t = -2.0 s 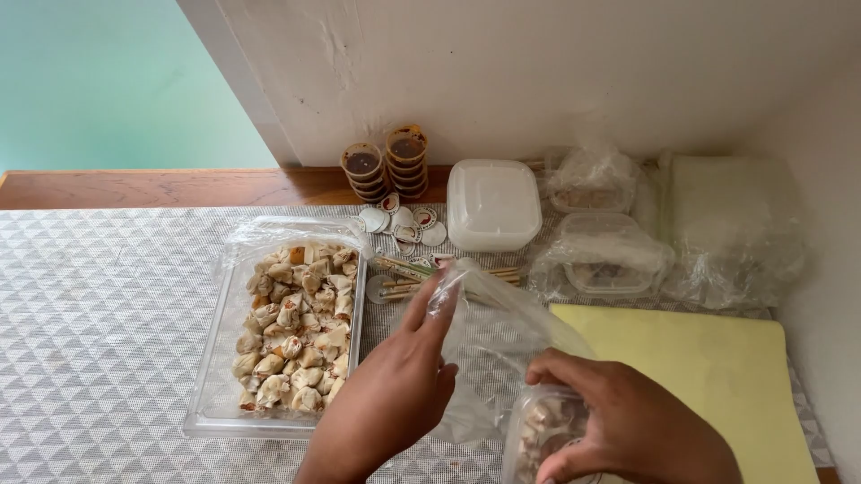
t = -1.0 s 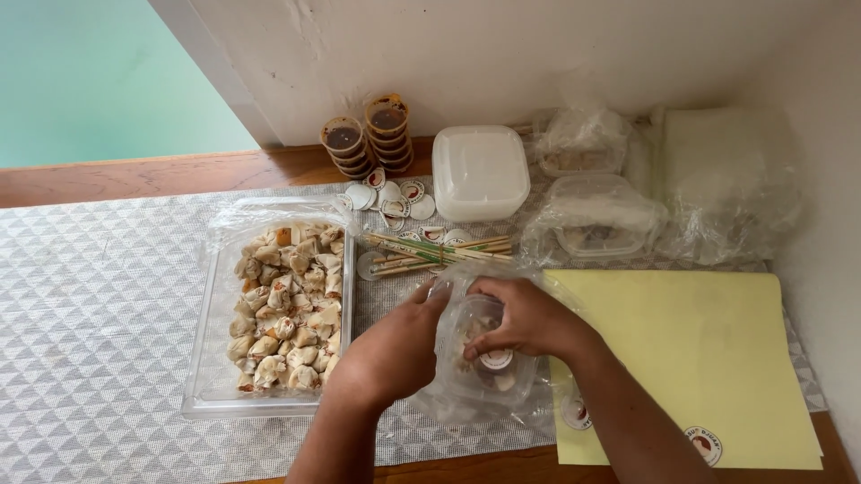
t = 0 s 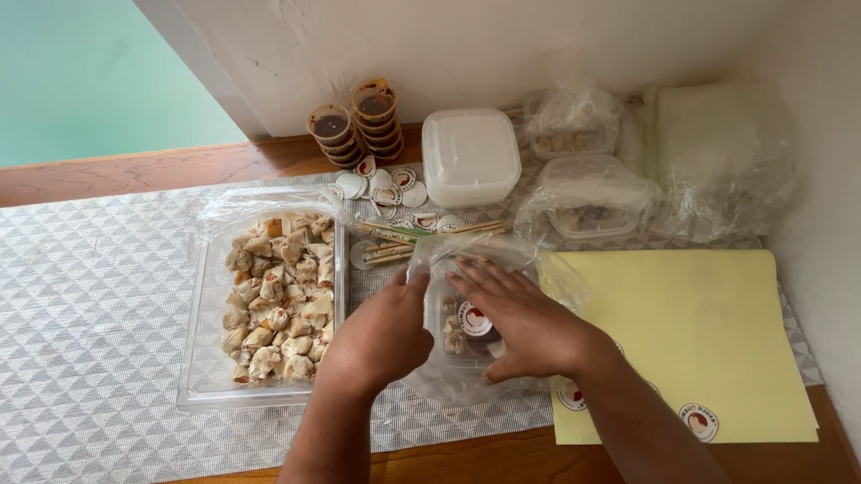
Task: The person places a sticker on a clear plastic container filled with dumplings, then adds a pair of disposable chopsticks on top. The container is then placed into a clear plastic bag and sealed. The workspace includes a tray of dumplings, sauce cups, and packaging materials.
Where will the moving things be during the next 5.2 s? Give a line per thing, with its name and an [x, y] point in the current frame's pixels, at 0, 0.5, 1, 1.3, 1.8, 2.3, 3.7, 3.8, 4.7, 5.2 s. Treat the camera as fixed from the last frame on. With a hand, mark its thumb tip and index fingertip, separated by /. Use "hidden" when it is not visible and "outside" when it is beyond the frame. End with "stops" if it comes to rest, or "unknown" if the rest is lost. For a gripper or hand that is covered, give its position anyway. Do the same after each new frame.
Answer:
clear lidded dumpling container with sticker: [479, 320] [494, 331] [492, 328] [487, 327] [480, 340] [474, 351] [476, 346] stops
clear plastic bag: [482, 327] [494, 332] [491, 330] [489, 332] [483, 345] [479, 352] [487, 347] stops
left hand: [409, 333]/[416, 280] [497, 334]/[500, 319] [477, 333]/[487, 280] [473, 324]/[480, 272] [472, 341]/[468, 283] [464, 351]/[468, 288] [467, 343]/[474, 321] [469, 339]/[476, 319] [474, 348]/[473, 336] [469, 347]/[470, 332]
right hand: [490, 385]/[453, 280] [515, 320]/[497, 283] [504, 328]/[495, 275] [493, 320]/[488, 276] [482, 329]/[473, 280] [475, 337]/[461, 290] [485, 338]/[482, 319] [486, 334]/[483, 317] [491, 335]/[485, 328] [485, 339]/[483, 325]

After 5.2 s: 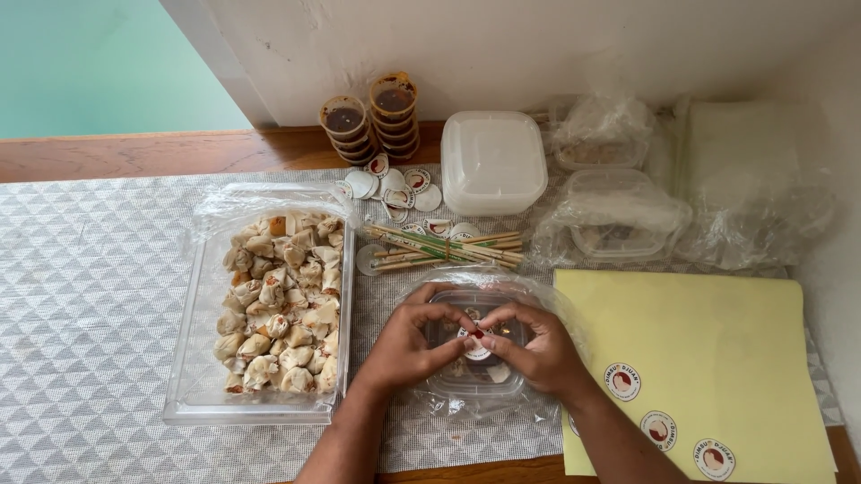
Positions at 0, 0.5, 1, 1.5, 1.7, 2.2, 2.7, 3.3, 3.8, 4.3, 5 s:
bundle of wrapped chopsticks: [445, 249] [445, 249] [445, 249] [445, 249] [445, 249] [445, 249] [445, 249] [448, 247] [445, 245] [442, 175] [406, 232]
left hand: [466, 347]/[468, 332] [470, 345]/[473, 331] [475, 339]/[474, 328] [469, 337]/[475, 326] [467, 342]/[476, 327] [476, 338]/[482, 318] [479, 333]/[482, 298] [484, 329]/[482, 299] [476, 314]/[471, 309] [453, 251]/[443, 228] [435, 247]/[426, 229]
right hand: [483, 339]/[482, 325] [487, 334]/[483, 325] [490, 334]/[482, 325] [491, 336]/[484, 327] [490, 338]/[483, 325] [495, 341]/[490, 328] [460, 252]/[464, 233] [469, 265]/[471, 244] [473, 252]/[481, 251] [477, 236]/[483, 234] [447, 262]/[447, 259]

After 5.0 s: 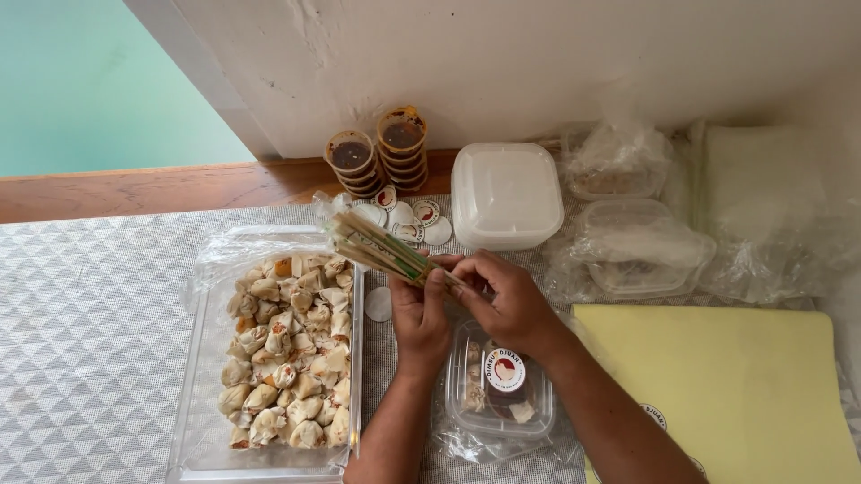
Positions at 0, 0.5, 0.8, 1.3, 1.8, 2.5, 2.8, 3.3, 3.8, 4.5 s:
right hand: [452, 291]/[451, 287] [460, 274]/[458, 288] [453, 277]/[442, 273] [459, 276]/[449, 281] [458, 271]/[442, 266] [463, 274]/[453, 278] [451, 274]/[440, 265] [467, 279]/[459, 280] [458, 274]/[444, 267] [456, 273]/[443, 270]

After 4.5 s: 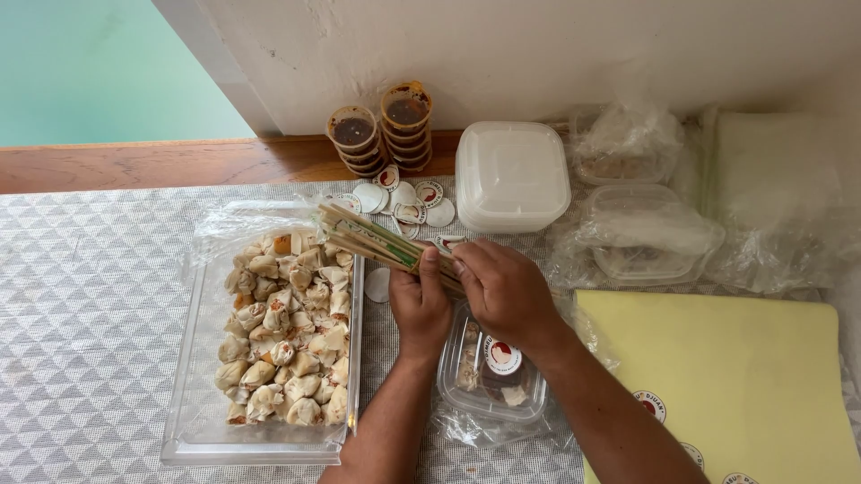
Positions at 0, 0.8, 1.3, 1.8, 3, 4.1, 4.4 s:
bundle of wrapped chopsticks: [404, 250] [402, 251] [404, 250] [404, 251] [407, 249] [430, 246] [433, 243]
left hand: [430, 252]/[438, 254] [424, 250]/[435, 251] [429, 251]/[441, 254] [428, 251]/[438, 254] [421, 254]/[436, 244] [422, 252]/[386, 232] [430, 256]/[433, 285]
right hand: [461, 262]/[447, 259] [463, 265]/[452, 263] [459, 264]/[445, 257] [451, 266]/[440, 253] [444, 283]/[441, 259] [464, 264]/[462, 245] [462, 262]/[460, 247]

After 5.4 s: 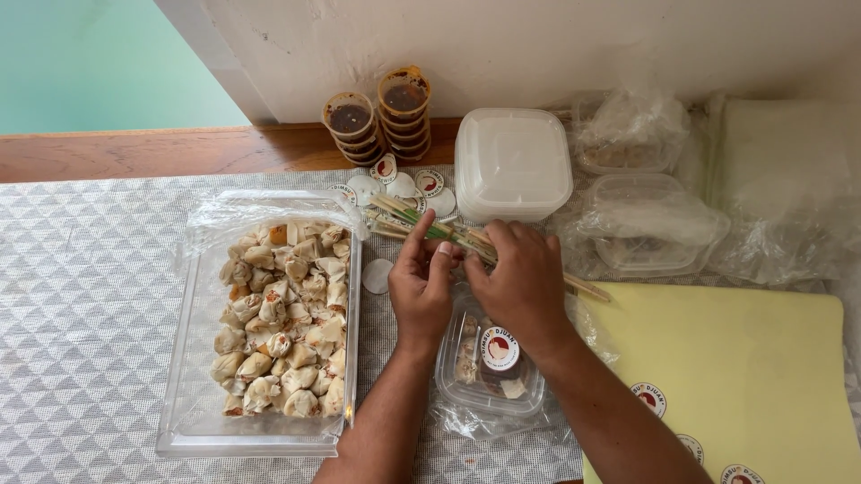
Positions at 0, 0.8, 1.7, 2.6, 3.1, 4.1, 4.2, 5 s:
wrapped pair of chopsticks: hidden [494, 264] [474, 281] [480, 270] [480, 271] [480, 272] stops
left hand: [443, 246]/[432, 211] [420, 241]/[439, 246] [414, 250]/[449, 270] [441, 247]/[451, 264] [441, 244]/[450, 262] [437, 246]/[447, 256] [435, 246]/[447, 256] [434, 248]/[446, 263]
right hand: [473, 256]/[484, 243] [458, 257]/[458, 243] [472, 286]/[453, 273] [474, 271]/[457, 255] [469, 277]/[454, 259] [467, 278]/[452, 264] [466, 278]/[451, 262] [469, 275]/[466, 281]

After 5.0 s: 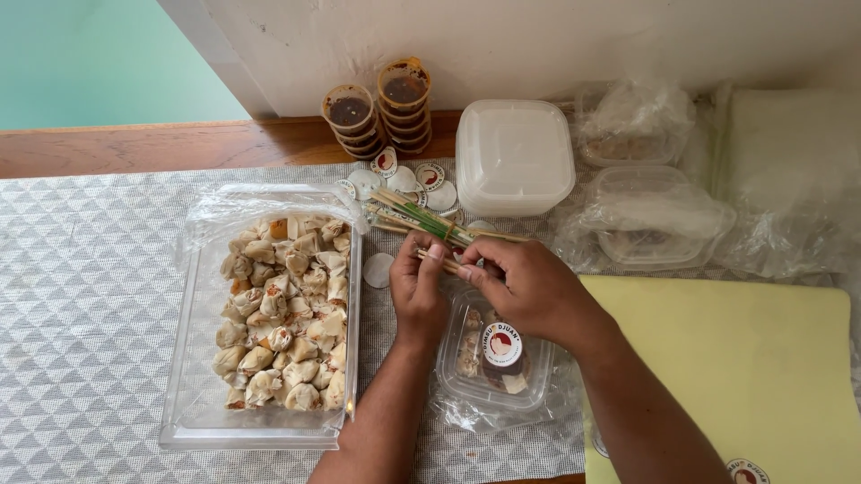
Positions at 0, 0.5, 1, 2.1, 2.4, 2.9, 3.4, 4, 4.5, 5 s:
wrapped pair of chopsticks: [478, 273] [479, 274] [478, 270] [478, 265] [482, 260] [450, 343] [508, 303] [505, 304] [572, 229] [514, 235]
left hand: [433, 244]/[446, 258] [433, 241]/[450, 257] [438, 241]/[451, 255] [438, 245]/[456, 238] [444, 242]/[449, 248] [419, 244]/[450, 245] [424, 241]/[457, 243] [428, 239]/[459, 243] [447, 239]/[478, 261] [487, 256]/[491, 289]
right hand: [468, 270]/[466, 276] [460, 275]/[456, 267] [463, 271]/[456, 269] [458, 256]/[443, 260] [463, 263]/[458, 261] [440, 357]/[438, 373] [486, 290]/[476, 324] [483, 295]/[463, 271] [554, 232]/[541, 219] [499, 245]/[487, 250]

